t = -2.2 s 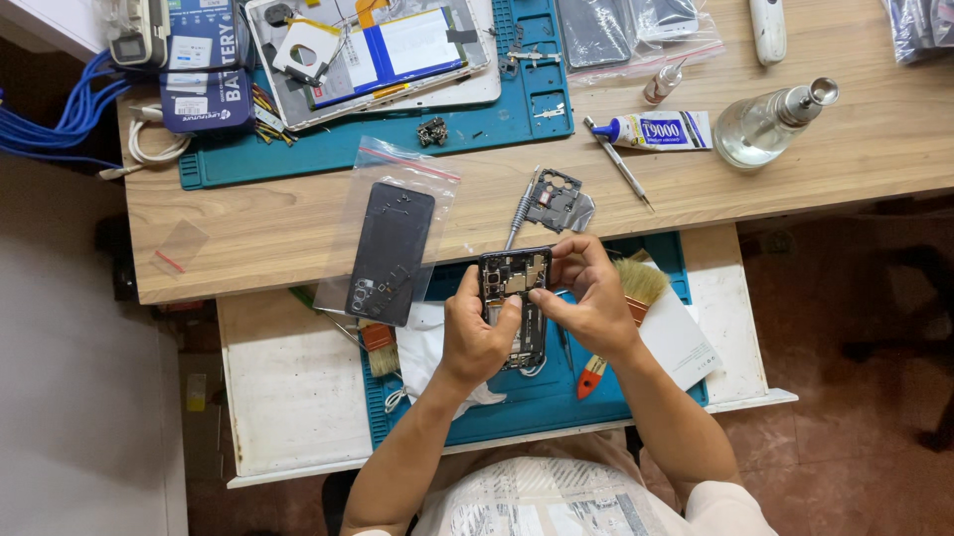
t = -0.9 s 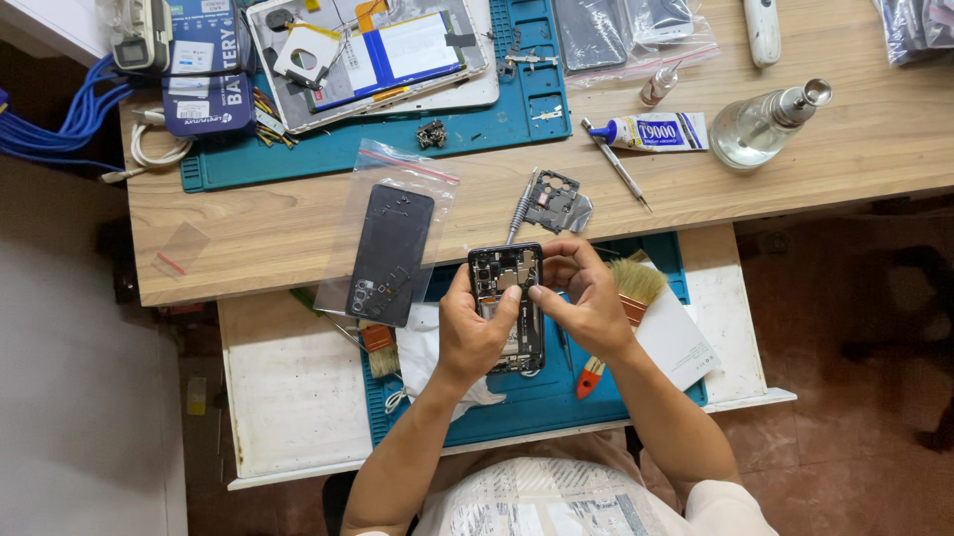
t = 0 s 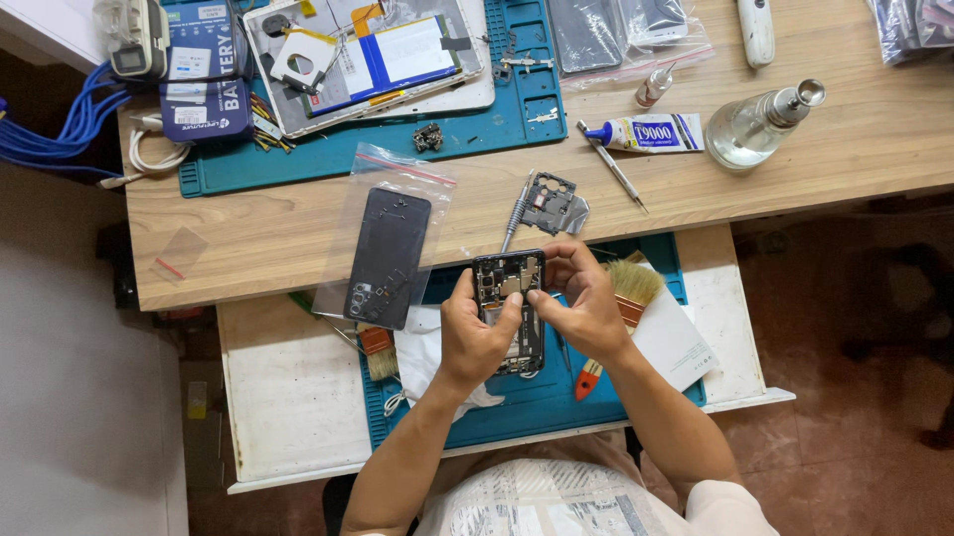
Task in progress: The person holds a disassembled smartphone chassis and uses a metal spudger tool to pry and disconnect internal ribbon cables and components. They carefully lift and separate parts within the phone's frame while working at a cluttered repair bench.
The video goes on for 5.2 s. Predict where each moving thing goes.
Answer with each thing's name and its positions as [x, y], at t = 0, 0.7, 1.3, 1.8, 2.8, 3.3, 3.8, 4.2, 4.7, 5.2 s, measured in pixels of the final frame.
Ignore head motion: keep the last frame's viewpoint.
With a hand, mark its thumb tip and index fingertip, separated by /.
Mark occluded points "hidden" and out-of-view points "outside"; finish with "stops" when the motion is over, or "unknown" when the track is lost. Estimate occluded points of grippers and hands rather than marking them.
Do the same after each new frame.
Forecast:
open smartphone chassis: [508, 310] [504, 310] [509, 310] [508, 314] [508, 312] [524, 308] [520, 310] [522, 311] [457, 283] [470, 300]
left hand: [516, 296]/[512, 281] [513, 289]/[509, 276] [510, 297]/[511, 284] [516, 297]/[513, 284] [516, 295]/[513, 278] [523, 307]/[525, 270] [522, 308]/[519, 267] [523, 314]/[523, 272] [451, 280]/[438, 245] [477, 293]/[472, 259]
right hand: [530, 293]/[541, 247] [535, 289]/[533, 246] [528, 293]/[537, 250] [526, 295]/[535, 252] [526, 292]/[531, 242] [543, 273]/[543, 218] [537, 274]/[537, 220] [536, 279]/[542, 225] [582, 249]/[586, 224] [545, 260]/[540, 244]

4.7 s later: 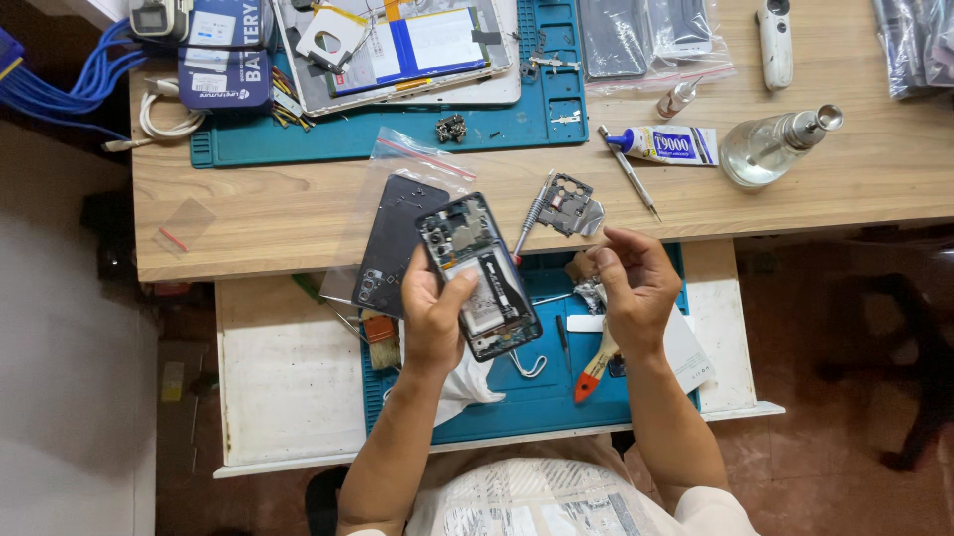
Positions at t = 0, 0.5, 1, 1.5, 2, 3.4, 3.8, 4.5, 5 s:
open smartphone chassis: [479, 275] [490, 292] [519, 301] [529, 306] [541, 309] [536, 313] [525, 305] [486, 286] [510, 282]
dark plastic motherboard cover plate: [568, 205] [568, 205] [568, 205] [568, 205] [568, 205] [568, 205] [568, 205] [574, 220] [596, 216]
left hand: [474, 271]/[461, 236] [499, 287]/[495, 252] [500, 279]/[515, 252] [518, 293]/[535, 274] [529, 306]/[545, 286] [531, 293]/[541, 274] [524, 284]/[526, 264] [480, 262]/[478, 242] [507, 279]/[501, 246]
right hand: [603, 251]/[608, 227] [566, 258]/[563, 242] [568, 266]/[561, 239] [562, 274]/[582, 216] [536, 293]/[565, 216] [565, 272]/[551, 222] [626, 238]/[643, 197] [575, 246]/[580, 233] [609, 231]/[611, 228]

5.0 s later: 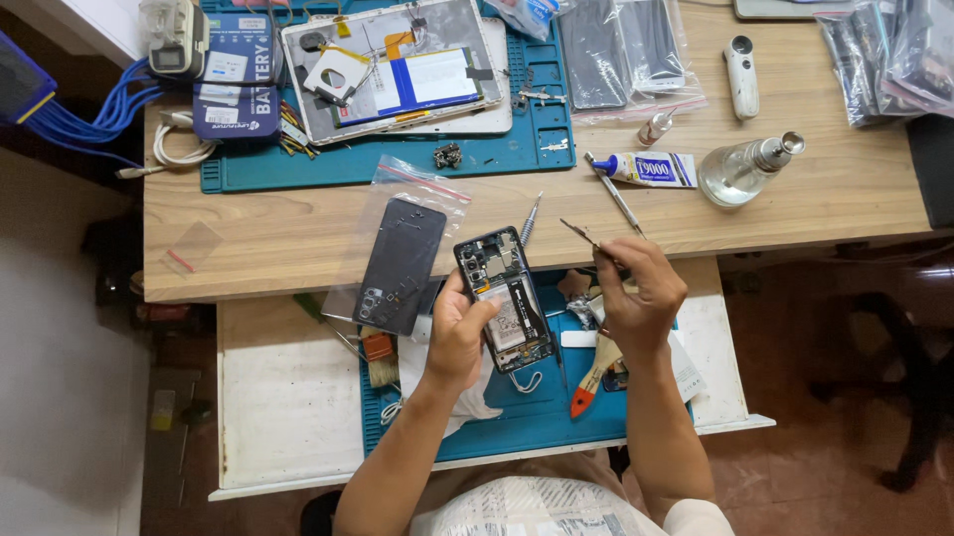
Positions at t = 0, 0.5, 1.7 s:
open smartphone chassis: [505, 299] [520, 309] [525, 313]
dark plastic motherboard cover plate: [584, 237] [569, 255] [552, 265]
left hand: [503, 296]/[496, 265] [516, 313]/[514, 269] [522, 315]/[522, 271]
right hand: [596, 250]/[599, 248] [586, 267]/[596, 249] [577, 279]/[589, 249]

